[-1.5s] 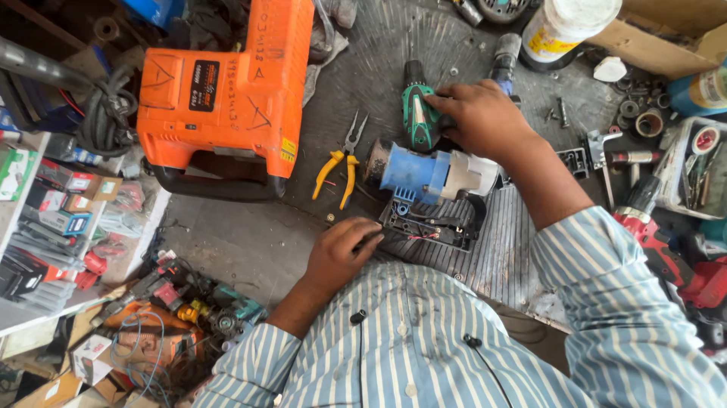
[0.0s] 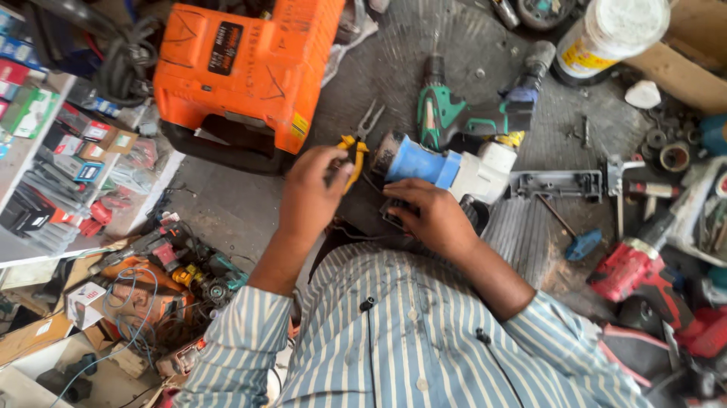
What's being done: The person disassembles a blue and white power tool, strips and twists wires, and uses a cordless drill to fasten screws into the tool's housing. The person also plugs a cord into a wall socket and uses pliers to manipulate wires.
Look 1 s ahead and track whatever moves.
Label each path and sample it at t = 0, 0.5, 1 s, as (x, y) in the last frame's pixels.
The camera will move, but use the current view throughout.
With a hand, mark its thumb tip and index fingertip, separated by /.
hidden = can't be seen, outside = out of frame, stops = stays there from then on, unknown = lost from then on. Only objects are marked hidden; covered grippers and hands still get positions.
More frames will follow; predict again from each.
yellow-handled pliers: (357, 145) (329, 168) (361, 194)
left hand: (355, 171)/(343, 150) (346, 182)/(349, 175) (351, 207)/(345, 166)

